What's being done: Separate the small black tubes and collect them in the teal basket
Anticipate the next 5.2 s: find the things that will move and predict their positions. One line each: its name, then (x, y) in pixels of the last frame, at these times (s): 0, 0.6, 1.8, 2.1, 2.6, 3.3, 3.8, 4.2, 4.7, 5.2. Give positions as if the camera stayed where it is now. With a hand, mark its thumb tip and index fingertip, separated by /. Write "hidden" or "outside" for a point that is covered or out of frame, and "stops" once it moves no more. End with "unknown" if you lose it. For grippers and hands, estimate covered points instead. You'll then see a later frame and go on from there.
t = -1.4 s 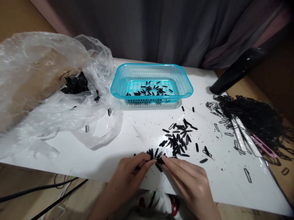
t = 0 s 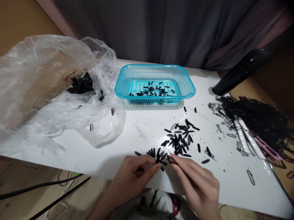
black-handled trimming tool: (174, 161) (190, 170) (191, 174) (192, 174) (191, 175) (172, 160) (170, 159) (171, 160) (174, 169) (175, 172)
small black tube: (159, 163) (138, 146) (150, 133) stops
small black tube: hidden hidden (154, 148) (156, 148) (160, 154) (159, 153) (159, 152) (160, 152) (164, 165) (153, 153)
left hand: (157, 164)/(153, 175) (139, 146)/(135, 159) (157, 149)/(156, 135) (159, 152)/(159, 142) (166, 158)/(160, 156) (162, 158)/(156, 161) (161, 158)/(157, 162) (162, 157)/(158, 161) (165, 165)/(160, 169) (156, 156)/(154, 157)
right hand: (177, 169)/(172, 159) (182, 168)/(177, 157) (182, 168)/(176, 161) (183, 168)/(176, 162) (182, 166)/(174, 160) (181, 167)/(172, 157) (179, 166)/(170, 157) (180, 169)/(170, 160) (183, 174)/(173, 172) (182, 176)/(173, 174)

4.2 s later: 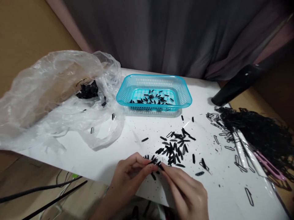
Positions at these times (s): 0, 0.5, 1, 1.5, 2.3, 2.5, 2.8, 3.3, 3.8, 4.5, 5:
black-handled trimming tool: (162, 169) (163, 178) (164, 182) (163, 176) (161, 175) (161, 174) (161, 174) (159, 175) (160, 176) (159, 178) (163, 185)
small black tube: (153, 159) (153, 173) (144, 160) (153, 167) (152, 166) (152, 166) (152, 166) (152, 170) (152, 170) (151, 174) (155, 180)
left hand: (154, 165)/(150, 169) (154, 172)/(150, 177) (147, 163)/(146, 164) (153, 169)/(143, 175) (152, 172)/(146, 177) (151, 172)/(146, 178) (149, 171)/(148, 176) (148, 174)/(146, 183) (148, 174)/(145, 180) (147, 176)/(144, 183) (151, 181)/(144, 189)
right hand: (170, 178)/(161, 168) (172, 184)/(161, 181) (171, 186)/(161, 183) (172, 183)/(162, 177) (171, 182)/(160, 176) (172, 182)/(160, 177) (169, 180)/(159, 173) (167, 184)/(158, 177) (169, 183)/(158, 175) (171, 184)/(159, 183) (169, 189)/(157, 186)

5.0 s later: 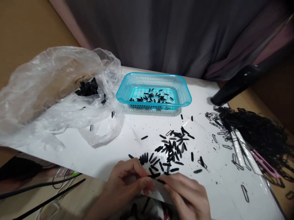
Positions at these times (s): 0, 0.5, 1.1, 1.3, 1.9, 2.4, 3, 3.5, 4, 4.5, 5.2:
black-handled trimming tool: (162, 182) (166, 172) (186, 180) (185, 181) (185, 181) (184, 181) (165, 171) stops
small black tube: (155, 176) (159, 177) (141, 139) (139, 135) stops
small black tube: hidden hidden hidden hidden (148, 159) (150, 158) (153, 164) (152, 163) (152, 159) (153, 159) (155, 162)
left hand: (150, 177)/(143, 185) (154, 178)/(149, 187) (137, 146)/(136, 147) (136, 139)/(137, 136) (146, 160)/(150, 157) (149, 160)/(149, 155) (152, 161)/(157, 158) (153, 168)/(155, 155) (151, 161)/(150, 159) (150, 161)/(150, 164) (153, 162)/(153, 165)
right hand: (168, 185)/(156, 183) (171, 179)/(162, 174) (177, 175)/(173, 168) (177, 175)/(172, 166) (176, 176)/(171, 168) (175, 175)/(170, 168) (170, 178)/(162, 169) (169, 178)/(161, 168) (170, 177)/(163, 168) (170, 177)/(162, 168) (176, 183)/(166, 170)

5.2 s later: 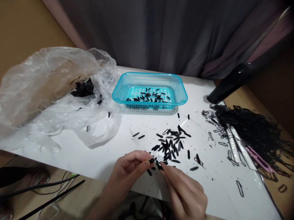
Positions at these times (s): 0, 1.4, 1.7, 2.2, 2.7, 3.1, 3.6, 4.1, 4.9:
black-handled trimming tool: (160, 167) (161, 166) (160, 166) (161, 167) (174, 176) (175, 180) stops
small black tube: (151, 161) (151, 159) (150, 159) (151, 161) (144, 149) (143, 149) (149, 155) (141, 143) (137, 139)
left hand: (149, 161)/(149, 163) (149, 160)/(146, 164) (146, 160)/(146, 163) (150, 162)/(150, 166) (141, 149)/(138, 156) (138, 148)/(136, 156) (144, 155)/(140, 161) (138, 145)/(135, 148) (125, 160)/(129, 158)
right hand: (172, 181)/(162, 168) (167, 175)/(160, 166) (168, 175)/(159, 165) (173, 180)/(162, 168) (169, 175)/(164, 167) (167, 175)/(161, 166) (166, 174)/(161, 164) stops

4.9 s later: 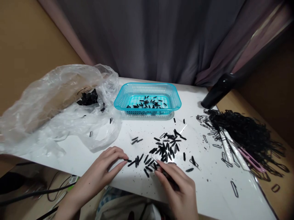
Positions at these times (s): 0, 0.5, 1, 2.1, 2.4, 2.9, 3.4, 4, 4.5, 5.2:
black-handled trimming tool: (168, 177) (167, 178) (168, 179) (157, 167) stops
small black tube: (129, 161) (144, 155) (150, 158) (150, 159) (151, 161) (152, 165) (151, 159) stops
left hand: (125, 162)/(128, 161) (139, 156)/(140, 157) (146, 161)/(145, 160) (147, 162)/(143, 165) (148, 162)/(145, 169) (150, 165)/(147, 173) (148, 161)/(146, 163) (149, 164)/(145, 164) (147, 164)/(146, 165) (146, 164)/(144, 164)
right hand: (159, 173)/(155, 164) (158, 173)/(154, 165) (159, 173)/(154, 166) (163, 177)/(156, 167) (164, 180)/(156, 172) (165, 177)/(158, 170) (163, 175)/(158, 168) (162, 173)/(157, 167) stops

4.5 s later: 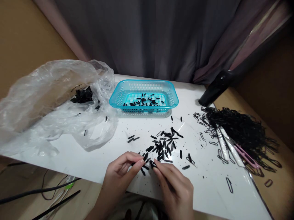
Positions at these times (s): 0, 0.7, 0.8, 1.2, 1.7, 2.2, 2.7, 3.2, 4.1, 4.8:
right hand: (158, 172)/(153, 165) (158, 172)/(152, 164) (157, 173)/(152, 165) (158, 172)/(152, 164) (159, 179)/(152, 170) (159, 175)/(153, 169) stops

